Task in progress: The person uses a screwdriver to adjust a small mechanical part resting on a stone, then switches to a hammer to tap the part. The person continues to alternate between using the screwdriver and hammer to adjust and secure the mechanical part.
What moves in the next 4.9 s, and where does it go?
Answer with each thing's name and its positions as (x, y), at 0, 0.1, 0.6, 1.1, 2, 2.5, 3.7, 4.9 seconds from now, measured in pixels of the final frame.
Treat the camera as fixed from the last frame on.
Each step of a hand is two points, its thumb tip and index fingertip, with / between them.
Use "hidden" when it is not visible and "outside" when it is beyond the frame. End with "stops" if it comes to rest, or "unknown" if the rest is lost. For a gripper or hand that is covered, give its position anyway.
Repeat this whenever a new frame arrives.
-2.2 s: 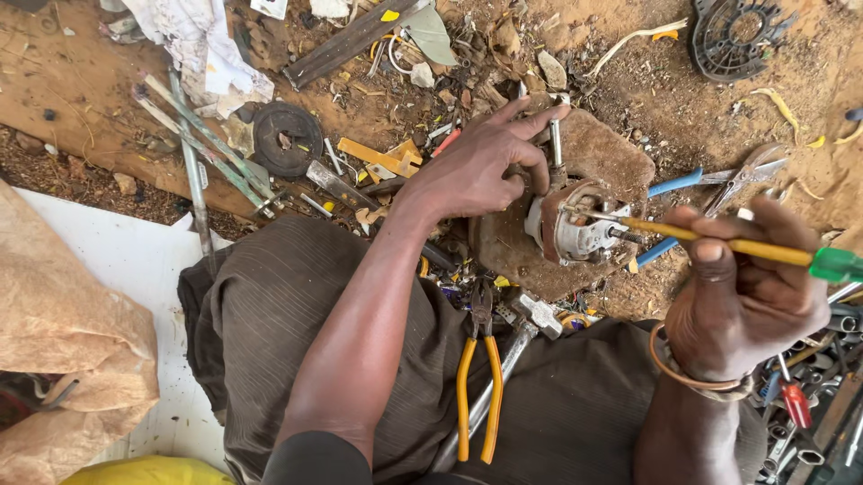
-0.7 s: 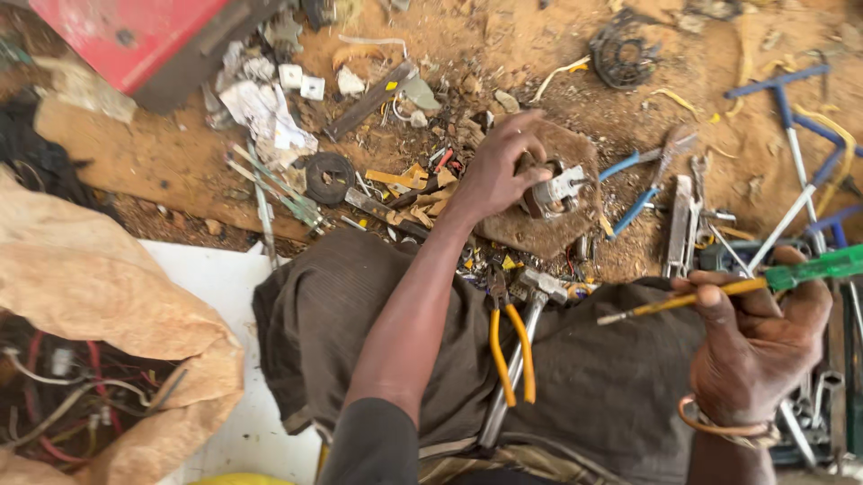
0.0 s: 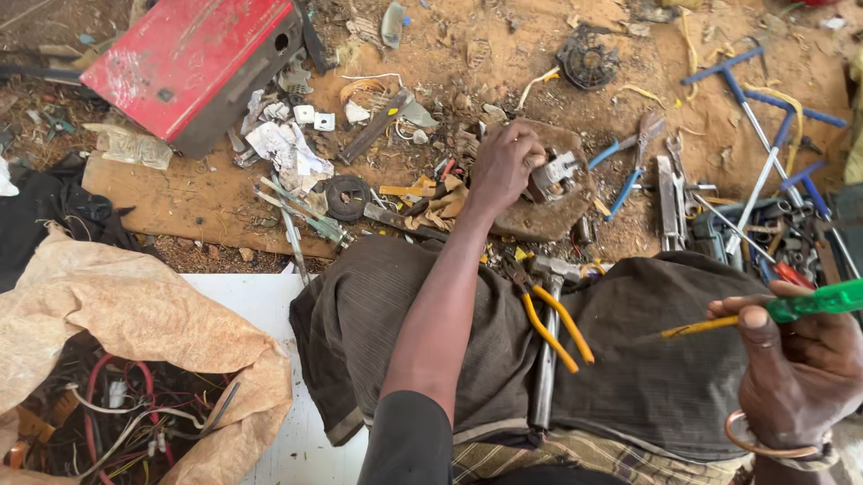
green-handled screwdriver with yellow shaft: (762, 314) (745, 296) (700, 131) (666, 98) (658, 100) (651, 92) (655, 88) (725, 168)
left hand: (540, 163)/(541, 158) (545, 166)/(542, 158) (551, 169)/(548, 166) (548, 179)/(563, 161) (555, 172)/(562, 161) (554, 169)/(562, 158) (549, 172)/(559, 157) (559, 166)/(557, 162)
right hand: (753, 314)/(773, 304) (739, 293)/(759, 284) (706, 118)/(726, 104) (652, 93)/(676, 87) (635, 95)/(677, 79) (618, 90)/(652, 75) (620, 103)/(636, 91) (700, 182)/(709, 173)

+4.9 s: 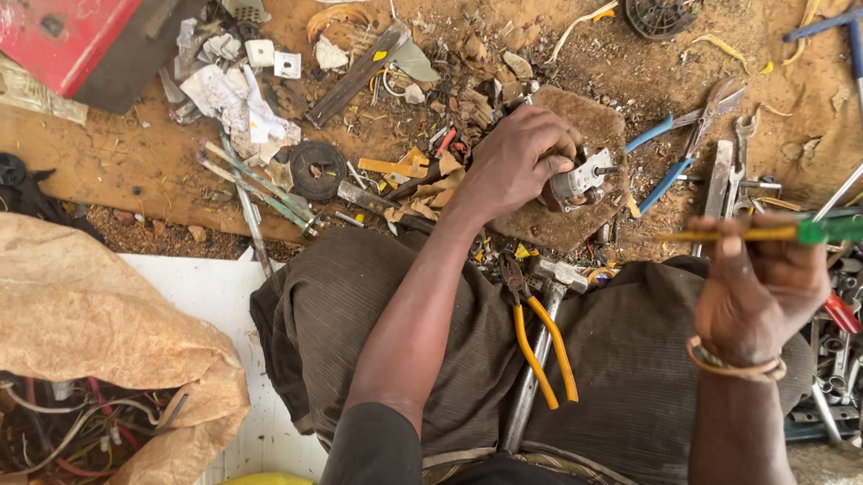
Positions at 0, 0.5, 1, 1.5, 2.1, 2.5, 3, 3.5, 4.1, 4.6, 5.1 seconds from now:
green-handled screwdriver with yellow shaft: (775, 233) (736, 232) (731, 220) (701, 224) (723, 252) (703, 254) (707, 251) (761, 266) (703, 165) (693, 152) (694, 152)
small electric motor with silver bracket: (577, 181) (571, 179) (580, 172) (570, 165) (570, 165) (555, 157) (582, 174) (560, 159) (588, 167) (596, 168) (598, 164)
left hand: (569, 166)/(568, 161) (562, 173)/(562, 157) (603, 153)/(613, 133) (200, 471)/(203, 475) (503, 223)/(502, 147) (516, 196)/(584, 119) (578, 200)/(582, 131) (557, 207)/(522, 110) (569, 196)/(597, 130) (579, 183)/(608, 134) (581, 184)/(606, 136)
right hand: (737, 240)/(753, 235) (704, 240)/(723, 225) (697, 231)/(709, 219) (724, 220)/(707, 221) (780, 257)/(726, 232) (743, 242)/(695, 226) (728, 244)/(703, 223) (752, 296)/(764, 263) (721, 184)/(722, 162) (705, 167)/(712, 146) (713, 177)/(716, 151)

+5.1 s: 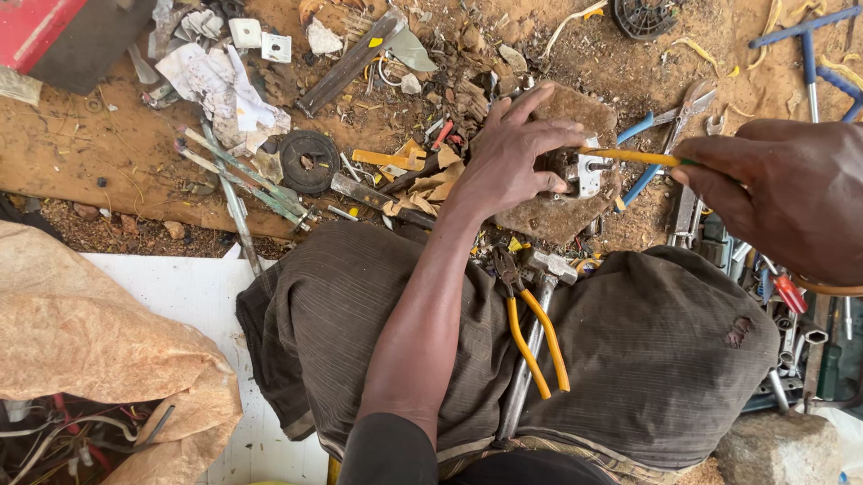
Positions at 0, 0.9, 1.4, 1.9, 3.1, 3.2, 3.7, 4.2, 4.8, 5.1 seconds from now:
green-handled screwdriver with yellow shaft: (667, 160) (670, 131) (675, 129) (688, 145) (692, 133) (694, 136) (695, 133) (698, 138) (697, 146) (681, 147)
small electric motor with silver bracket: (576, 168) (580, 168) (582, 167) (586, 171) (582, 169) (584, 171) (586, 171) (589, 174) stops
left hand: (559, 188)/(583, 141) (562, 186)/(585, 134) (561, 185)/(584, 135) (566, 191)/(591, 143) (564, 190)/(586, 141) (563, 189)/(584, 141) (569, 194)/(593, 138) (566, 189)/(589, 142) (575, 199)/(593, 150) (574, 200)/(594, 153)
right hand: (684, 184)/(686, 160) (700, 153)/(676, 134) (699, 151)/(694, 108) (704, 146)/(715, 156) (699, 128)/(697, 126) (709, 137)/(702, 135) (707, 136)/(696, 134) (718, 142)/(701, 135) (707, 142)/(700, 138) (725, 175)/(689, 150)

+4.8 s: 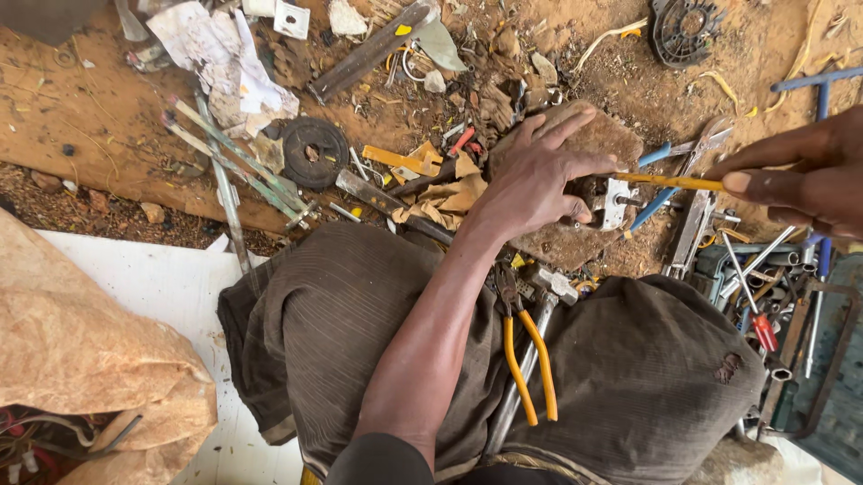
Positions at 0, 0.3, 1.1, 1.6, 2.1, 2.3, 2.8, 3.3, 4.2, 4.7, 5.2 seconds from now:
green-handled screwdriver with yellow shaft: (715, 185) (695, 181) (700, 185) (707, 187) (692, 180) (693, 180) (723, 185) (728, 199) (733, 217) (712, 234) (711, 202)
small electric motor with silver bracket: (603, 201) (604, 205) (592, 198) (589, 200) (596, 199) (598, 201) (604, 200) (610, 207) (610, 213) (607, 220) (601, 199)
left hand: (584, 220)/(609, 173) (582, 221)/(610, 176) (572, 215)/(598, 167) (569, 219)/(593, 170) (573, 220)/(601, 170) (581, 220)/(613, 165) (585, 221)/(620, 168) (592, 227)/(623, 181) (590, 224)/(626, 185) (587, 235)/(621, 195) (580, 213)/(611, 171)
right hand: (727, 182)/(718, 176) (735, 215)/(702, 184) (753, 213)/(722, 187) (727, 217)/(723, 176) (713, 218)/(713, 185) (725, 217)/(723, 186) (747, 202)/(737, 181) (748, 212)/(733, 195) (743, 226)/(731, 210) (725, 278)/(713, 237) (730, 208)/(708, 197)

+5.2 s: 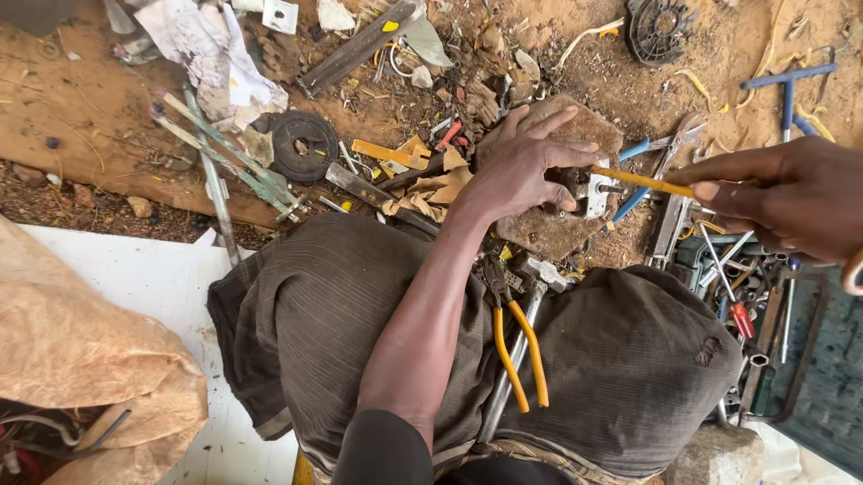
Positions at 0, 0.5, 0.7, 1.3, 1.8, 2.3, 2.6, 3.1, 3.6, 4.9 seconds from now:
green-handled screwdriver with yellow shaft: (690, 193) (696, 210) (698, 220) (688, 182) (676, 173) (682, 167) (682, 173) (677, 205) (685, 178) (649, 139)
small electric motor with silver bracket: (587, 193) (589, 208) (591, 215) (588, 191) (579, 189) (581, 186) (579, 187) (589, 208) (583, 191) (561, 171)
left hand: (567, 206)/(595, 165) (575, 222)/(608, 182) (577, 227)/(610, 191) (573, 209)/(600, 159) (564, 208)/(589, 159) (559, 203)/(587, 158) (561, 205)/(587, 156) (571, 224)/(599, 184) (570, 208)/(596, 160) (554, 155)/(578, 135)
right hand: (708, 198)/(687, 188) (712, 216)/(687, 207) (720, 224)/(695, 214) (698, 197)/(710, 194) (699, 198)/(707, 179) (710, 194)/(702, 158) (681, 200)/(700, 161) (692, 255)/(680, 222) (689, 199)/(713, 212) (671, 149)/(696, 139)

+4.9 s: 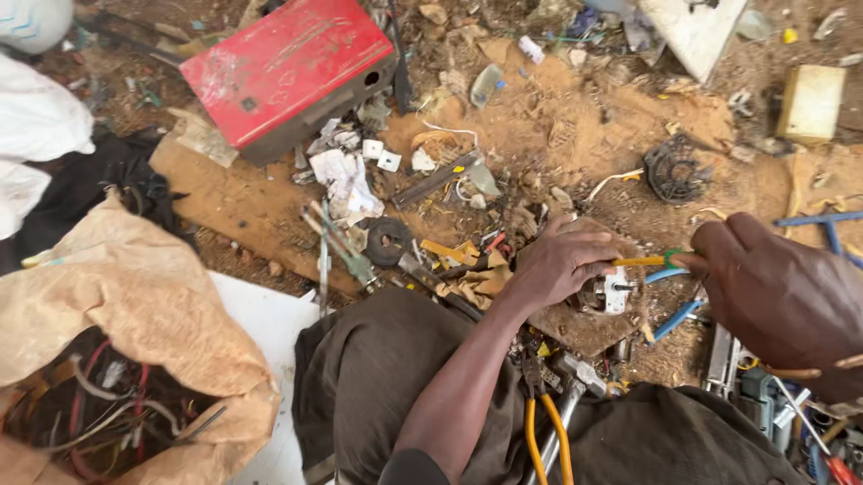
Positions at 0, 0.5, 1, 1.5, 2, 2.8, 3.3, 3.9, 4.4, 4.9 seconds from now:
green-handled screwdriver with yellow shaft: (666, 260) (664, 272) (682, 273) (690, 279) (691, 276) (689, 278) (689, 277) (703, 275) stops
left hand: (598, 275)/(619, 259) (609, 277)/(623, 267) (573, 264)/(616, 258) (574, 269)/(619, 263) (579, 272)/(621, 268) (579, 274)/(617, 271) (581, 275)/(617, 273) (593, 275)/(620, 268) (612, 275)/(629, 272) (609, 273)/(622, 272)
right hand: (684, 269)/(710, 263) (676, 294)/(719, 290) (708, 288)/(743, 303) (715, 298)/(757, 317) (708, 285)/(738, 285) (715, 301)/(731, 278) (717, 301)/(725, 279) (722, 286)/(758, 277) (726, 278)/(770, 292) (742, 299)/(753, 268)

